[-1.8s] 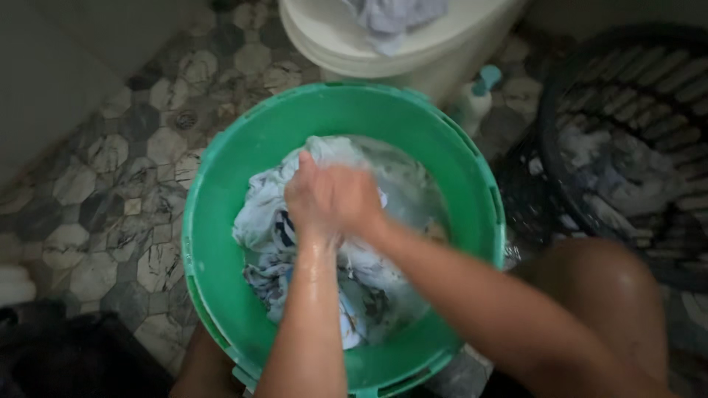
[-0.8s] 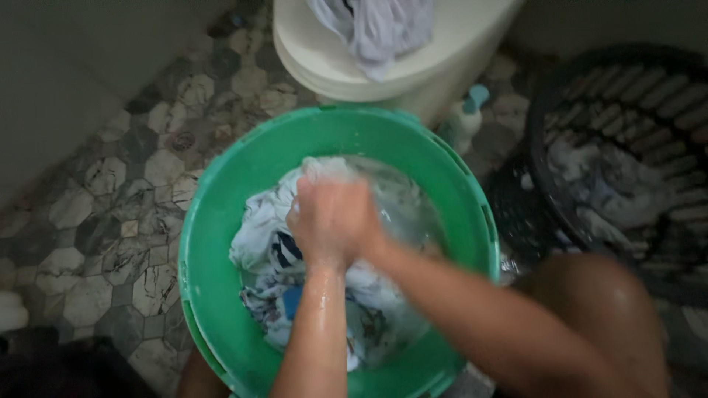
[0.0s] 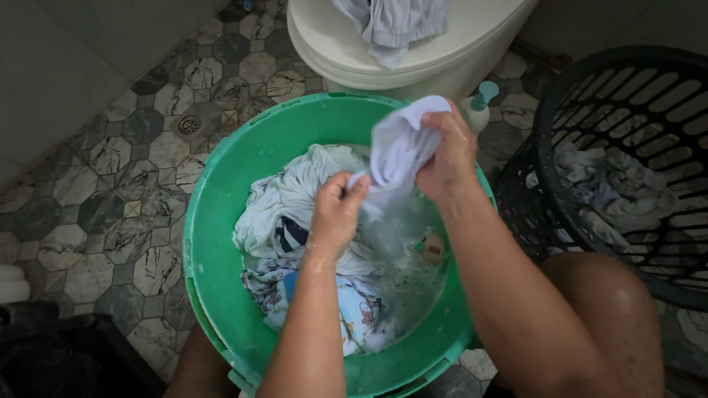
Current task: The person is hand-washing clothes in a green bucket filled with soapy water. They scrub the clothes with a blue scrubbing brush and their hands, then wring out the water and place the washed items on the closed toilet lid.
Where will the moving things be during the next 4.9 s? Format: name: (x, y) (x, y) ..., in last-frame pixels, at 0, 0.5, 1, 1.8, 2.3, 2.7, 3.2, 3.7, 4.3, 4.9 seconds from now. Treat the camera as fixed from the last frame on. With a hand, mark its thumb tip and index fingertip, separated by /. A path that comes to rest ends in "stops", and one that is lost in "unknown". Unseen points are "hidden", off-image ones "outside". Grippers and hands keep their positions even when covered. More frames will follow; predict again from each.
small pale lavender cloth: (398, 153) (381, 168) (346, 216) (410, 220) (368, 189) (359, 195) (350, 205) (407, 162) (368, 166) (355, 142)
left hand: (366, 182)/(363, 193) (334, 171)/(343, 168) (306, 166)/(327, 170) (394, 254)/(392, 232) (384, 214)/(377, 200) (334, 166)/(352, 172) (322, 168)/(340, 185) (372, 180)/(365, 187) (344, 161)/(361, 163) (351, 122)/(350, 129)
right hand: (433, 117)/(425, 99) (393, 142)/(403, 127) (316, 170)/(325, 176) (391, 161)/(388, 145) (379, 193)/(371, 178) (367, 155)/(370, 147) (332, 159)/(334, 146) (429, 99)/(429, 102) (346, 152)/(353, 160) (327, 161)/(325, 141)

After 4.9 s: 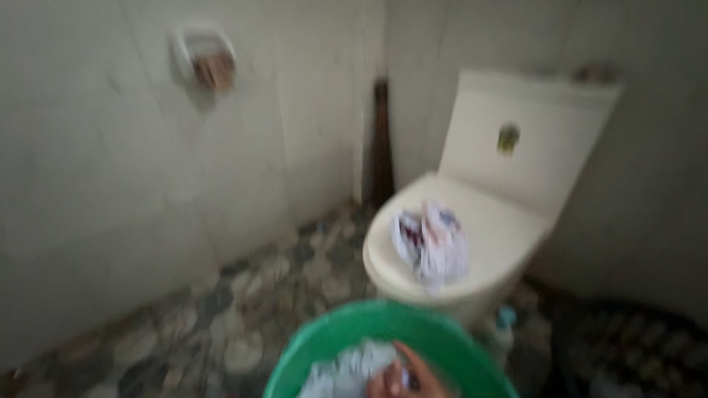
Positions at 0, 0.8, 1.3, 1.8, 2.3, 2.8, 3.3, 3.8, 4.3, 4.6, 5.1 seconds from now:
small pale lavender cloth: (405, 379) outside outside outside outside outside outside outside outside outside outside
left hand: (401, 360)/(398, 366) outside outside outside outside outside outside outside outside outside outside
right hand: (383, 392)/(382, 374) outside outside outside (393, 391)/(401, 392) (424, 397)/(420, 386) outside outside/(379, 397) (407, 386)/(391, 395) outside outside

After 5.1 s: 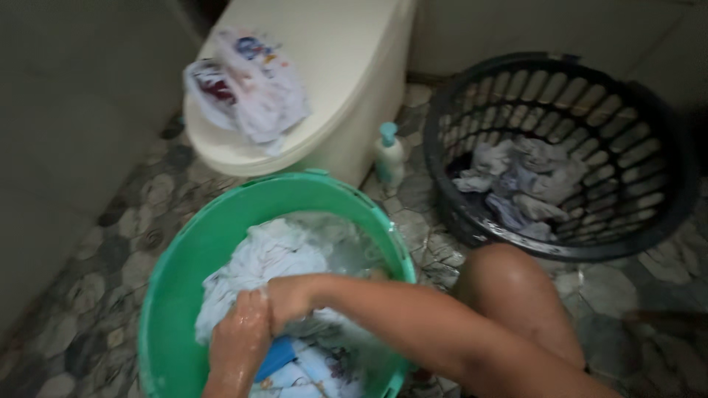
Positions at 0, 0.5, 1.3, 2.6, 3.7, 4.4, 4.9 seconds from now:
small pale lavender cloth: (267, 296) (373, 271) (536, 233) stops
blue soap bar scrubber: (277, 356) (277, 356) (277, 356) (344, 184) (345, 190) hidden hidden
white garment: hidden hidden (304, 314) (348, 244) (304, 247) (270, 206) (181, 182)
left hand: (263, 315)/(262, 302) (293, 285)/(286, 279) (289, 302)/(288, 296) (382, 257)/(371, 247) (283, 224)/(283, 227) (240, 164)/(255, 181) (31, 147)/(101, 182)
right hand: (275, 336)/(268, 326) (293, 278)/(284, 260) (350, 243)/(338, 233) (337, 190)/(326, 175) (331, 190)/(322, 179) (287, 204)/(275, 191) (289, 243)/(276, 249)

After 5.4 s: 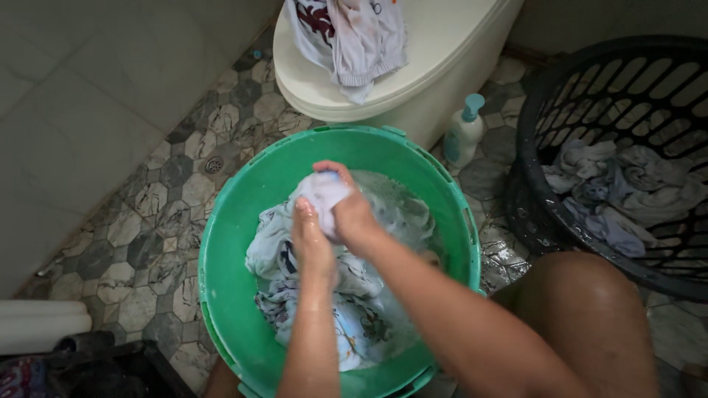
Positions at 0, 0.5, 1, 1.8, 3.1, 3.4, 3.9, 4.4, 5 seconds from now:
blue soap bar scrubber: (330, 174) (342, 176) (330, 180) (309, 186) (317, 213) (319, 161) (365, 165) (273, 205) (318, 206)
white garment: (323, 197) (316, 206) (332, 187) (301, 215) (347, 193) (358, 179) (323, 211) (337, 205) (329, 211)
left hand: (295, 203)/(314, 196) (279, 202)/(303, 181) (281, 209)/(284, 197) (272, 205)/(293, 193) (295, 199)/(294, 218) (303, 207)/(296, 207) (302, 194)/(307, 199) (295, 196)/(307, 198) (294, 189)/(286, 191)
right hand: (324, 188)/(313, 171) (331, 177)/(328, 175) (345, 164)/(321, 165) (310, 194)/(304, 185) (326, 179)/(315, 181) (352, 151)/(337, 147) (362, 157)/(365, 152) (287, 205)/(289, 192) (326, 181)/(311, 186)

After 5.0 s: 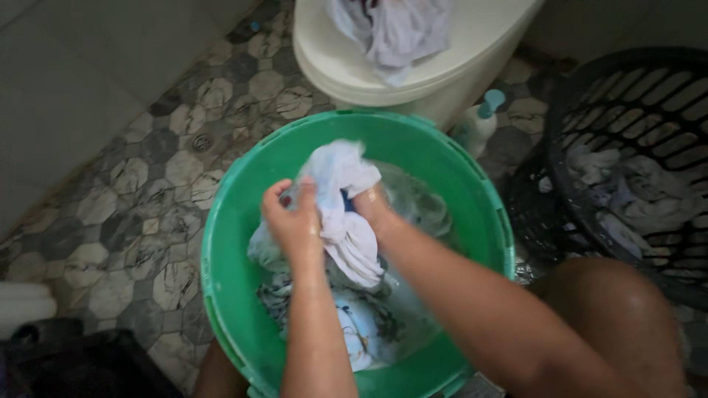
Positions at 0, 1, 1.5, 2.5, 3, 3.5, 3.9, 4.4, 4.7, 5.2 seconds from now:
blue soap bar scrubber: (346, 200) (322, 244) (297, 290) stops
white garment: (343, 205) (265, 207) (288, 212) (331, 184) (333, 221) (375, 199) (349, 189) (330, 204) (363, 208) (378, 189)
left hand: (309, 178)/(297, 179) (226, 197)/(222, 164) (235, 166)/(258, 188) (309, 180)/(319, 188) (282, 175)/(306, 181) (365, 210)/(358, 183) (322, 189)/(314, 191) (293, 176)/(305, 184) (318, 181)/(334, 196) (354, 216)/(349, 203)
right hand: (341, 171)/(323, 176) (292, 255)/(283, 260) (308, 234)/(293, 201) (323, 180)/(332, 192) (356, 194)/(353, 188) (381, 166)/(360, 161) (374, 146)/(376, 143) (352, 159)/(356, 172) (331, 157)/(335, 168) (395, 161)/(396, 157)

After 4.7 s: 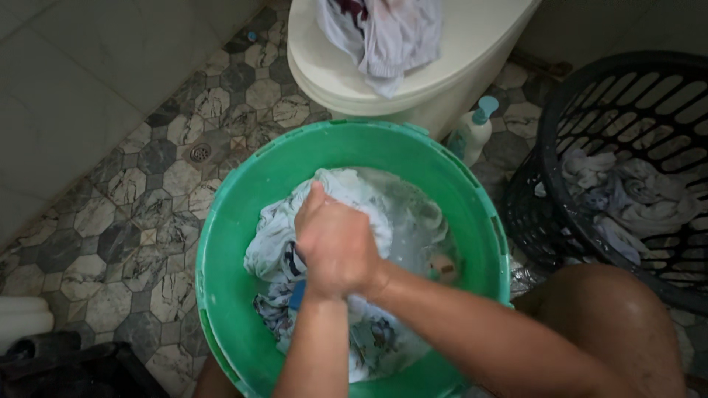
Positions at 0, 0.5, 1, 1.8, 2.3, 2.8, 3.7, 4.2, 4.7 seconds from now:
white garment: (363, 216) (378, 197) (335, 205) (358, 210) (374, 207) (368, 213) (350, 219) (358, 245) (381, 210)
left hand: (318, 188)/(335, 203) (354, 223)/(350, 210) (306, 186)/(322, 202) (364, 219)/(353, 206) (322, 197)/(342, 187) (329, 196)/(340, 217) (317, 195)/(332, 187) (320, 194)/(336, 202) (369, 216)/(367, 217)
right hand: (331, 165)/(335, 175) (394, 169)/(396, 164) (318, 161)/(326, 168) (366, 212)/(365, 197) (340, 173)/(355, 169) (331, 177)/(335, 186) (333, 159)/(344, 180) (326, 176)/(330, 175) (419, 124)/(409, 123)

